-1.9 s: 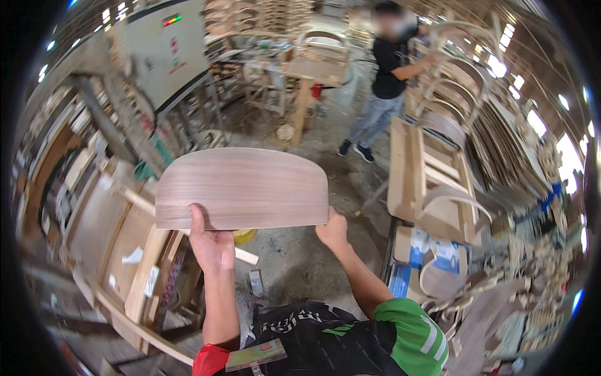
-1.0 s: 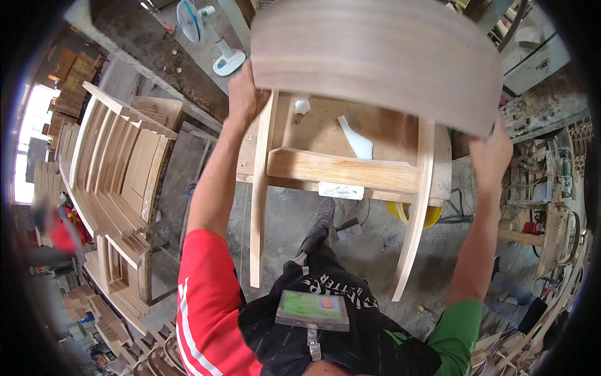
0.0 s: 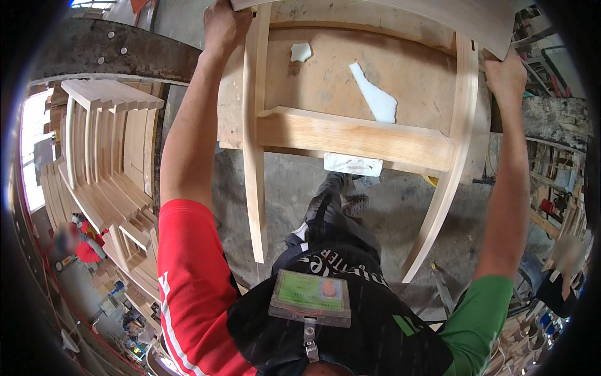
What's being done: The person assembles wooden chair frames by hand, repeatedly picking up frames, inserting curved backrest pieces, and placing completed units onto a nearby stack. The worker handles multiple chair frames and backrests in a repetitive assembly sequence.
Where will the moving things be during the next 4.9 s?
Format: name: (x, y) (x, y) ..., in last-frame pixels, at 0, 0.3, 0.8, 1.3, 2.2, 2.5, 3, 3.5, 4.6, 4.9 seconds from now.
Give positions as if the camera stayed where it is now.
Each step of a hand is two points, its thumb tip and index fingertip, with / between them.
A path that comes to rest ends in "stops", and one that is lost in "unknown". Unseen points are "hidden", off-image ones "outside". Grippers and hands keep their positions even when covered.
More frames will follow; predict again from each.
curved wooden backrest panel: (413, 9) (461, 20) (483, 28) (449, 12) outside outside outside hidden hidden hidden
light wooden chair frame: (355, 137) (355, 137) (355, 137) (355, 137) (355, 137) (355, 137) (361, 112) (379, 45) outside outside
left hand: outside (244, 1)/outside outside outside outside (250, 38)/(232, 26) (245, 224)/(270, 230) (252, 174)/(270, 181) (244, 113)/(264, 128) (245, 114)/(264, 130)

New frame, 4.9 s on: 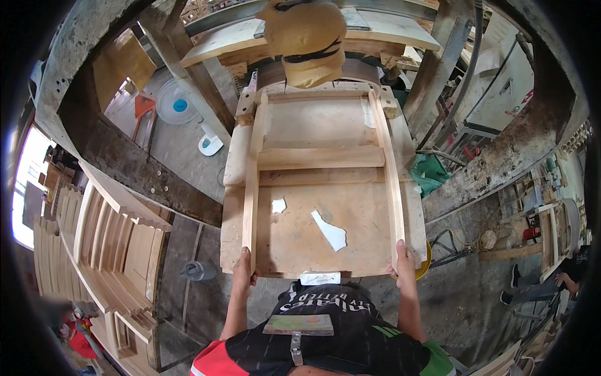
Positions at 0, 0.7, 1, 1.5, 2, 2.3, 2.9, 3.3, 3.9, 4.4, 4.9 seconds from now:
curved wooden backrest panel: (315, 73) (309, 78) (312, 78) (314, 81) (318, 81) (318, 81) (318, 82) (329, 79) (336, 80) (323, 80) (328, 82)
left hand: (244, 248)/(257, 260) (245, 249)/(257, 260) (243, 249)/(256, 262) (242, 249)/(255, 261) (241, 249)/(253, 261) (244, 249)/(257, 260) (243, 246)/(255, 257) (246, 235)/(259, 246) (246, 234)/(255, 249) (247, 233)/(257, 248) (227, 235)/(239, 248)
right hand: (401, 240)/(394, 250) (402, 240)/(394, 251) (404, 240)/(396, 252) (405, 241)/(396, 252) (405, 240)/(396, 252) (403, 241)/(395, 251) (402, 239)/(394, 248) (400, 235)/(390, 238) (397, 234)/(392, 244) (399, 232)/(392, 242) (389, 246)/(379, 255)

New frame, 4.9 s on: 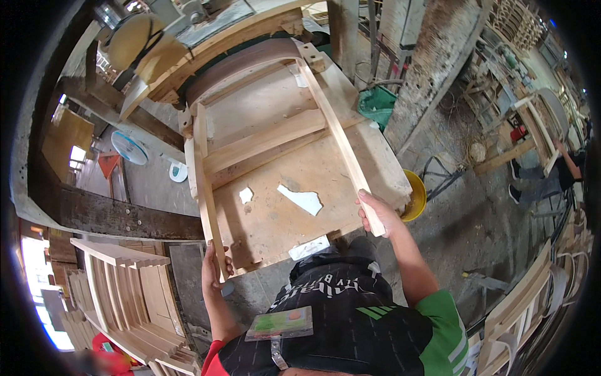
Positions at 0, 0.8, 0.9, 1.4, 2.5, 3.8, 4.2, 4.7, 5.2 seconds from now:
curved wooden backrest panel: (240, 63) (241, 66) (239, 69) (259, 104) (266, 113) stops
light wooden chair frame: (266, 140) (271, 158) (273, 162) (301, 209) (309, 209) stops
small white foam scrap: (246, 196) (246, 196) (246, 196) (246, 196) (254, 195) (333, 169) (308, 176) stops
left hand: (210, 241)/(227, 248) (212, 269)/(232, 276) (216, 275)/(236, 283) (264, 324)/(269, 318) (260, 196)/(253, 193) (315, 170)/(314, 160) (323, 136)/(324, 138) (321, 118)/(322, 118) (317, 118)/(315, 113)
right hand: (363, 191)/(359, 203) (382, 218)/(375, 228) (385, 222)/(378, 232) (391, 272)/(395, 271) (385, 245)/(399, 230) (341, 158)/(340, 160) (356, 156)/(359, 151) (357, 167)/(364, 161) (359, 167)/(365, 162)

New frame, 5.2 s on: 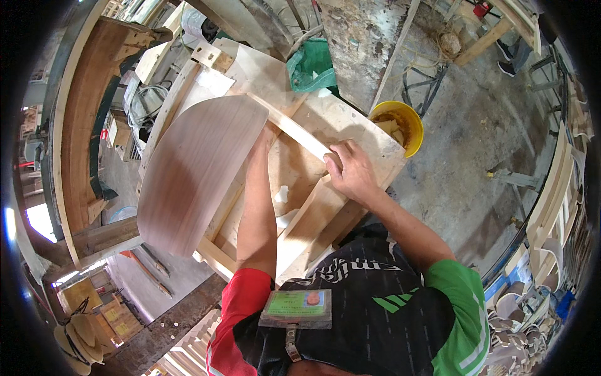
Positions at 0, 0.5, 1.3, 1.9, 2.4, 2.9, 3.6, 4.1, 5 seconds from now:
curved wooden backrest panel: (197, 169) (197, 169) (196, 168) (175, 188) (152, 220) (148, 234) (174, 253) (267, 315) (530, 327)
light wooden chair frame: (306, 224) (306, 224) (307, 217) (299, 225) (287, 235) (294, 242) (317, 258) (364, 284) (428, 291)
left hand: (257, 115)/(252, 111) (243, 122)/(239, 121) (290, 145)/(290, 141) (257, 295)/(272, 284) (271, 301)/(269, 294) (286, 321)/(268, 309) (311, 335)/(285, 324) (352, 361)/(323, 353) (375, 367)/(356, 357)
right hand: (329, 160)/(333, 148) (327, 159)/(332, 149) (329, 151)/(335, 142) (384, 200)/(387, 184) (390, 190)/(393, 176) (392, 175)/(394, 165) (405, 201)/(407, 197) (430, 231)/(432, 226) (456, 282)/(451, 281)

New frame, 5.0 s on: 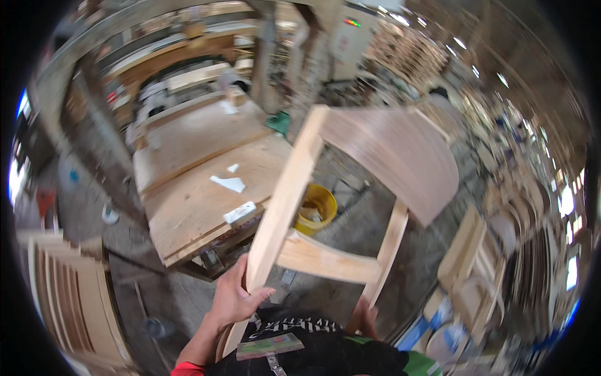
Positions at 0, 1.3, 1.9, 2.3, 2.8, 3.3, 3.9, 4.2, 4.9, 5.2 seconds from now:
curved wooden backrest panel: (399, 152) (570, 263) (570, 235) (568, 237) (568, 238) (550, 261) (519, 278) (515, 288) (522, 283) (522, 285)
light wooden chair frame: (329, 260) (426, 236) (454, 261) (467, 262) (481, 262) (468, 280) (455, 286) (455, 295) (464, 294) (466, 298)
left hand: (274, 291)/(255, 256) (457, 197)/(449, 177) (476, 190)/(477, 176) (488, 178)/(487, 170) (503, 178)/(503, 172) (501, 199)/(501, 201) (494, 227)/(491, 228) (496, 238)/(492, 238) (482, 226)/(484, 226) (481, 228)/(482, 228)
right hand: (364, 297)/(359, 302) (476, 302)/(469, 300) (474, 289)/(466, 288) (479, 273)/(473, 275) (491, 265)/(486, 268) (487, 274)/(483, 280) (476, 270)/(473, 273) (473, 279)/(471, 280) (462, 264)/(460, 275) (466, 267)/(465, 276)

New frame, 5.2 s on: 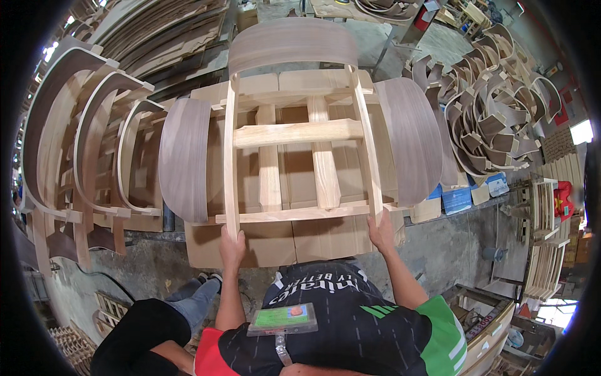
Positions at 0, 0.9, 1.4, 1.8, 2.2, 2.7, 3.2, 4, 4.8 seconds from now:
curved wooden backrest panel: (293, 43) (306, 43) (337, 47) (337, 47) hidden hidden hidden hidden hidden
light wooden chair frame: (298, 133) (282, 122) (281, 118) (281, 118) hidden hidden hidden hidden hidden
left hand: (241, 231)/(230, 223) (262, 246)/(244, 237) (419, 266)/(419, 253) (448, 261)/(448, 252) (481, 237)/(479, 230) (499, 229)/(495, 224) (537, 200)/(535, 196) (535, 186)/(533, 180) (535, 187)/(532, 186)
right hand: (369, 216)/(379, 204) (369, 235)/(373, 215) (437, 290)/(437, 289) (425, 306)/(422, 307) (470, 278)/(466, 278) (466, 276)/(463, 277) (523, 259)/(521, 259) (535, 243)/(533, 245) (535, 248)/(536, 253)

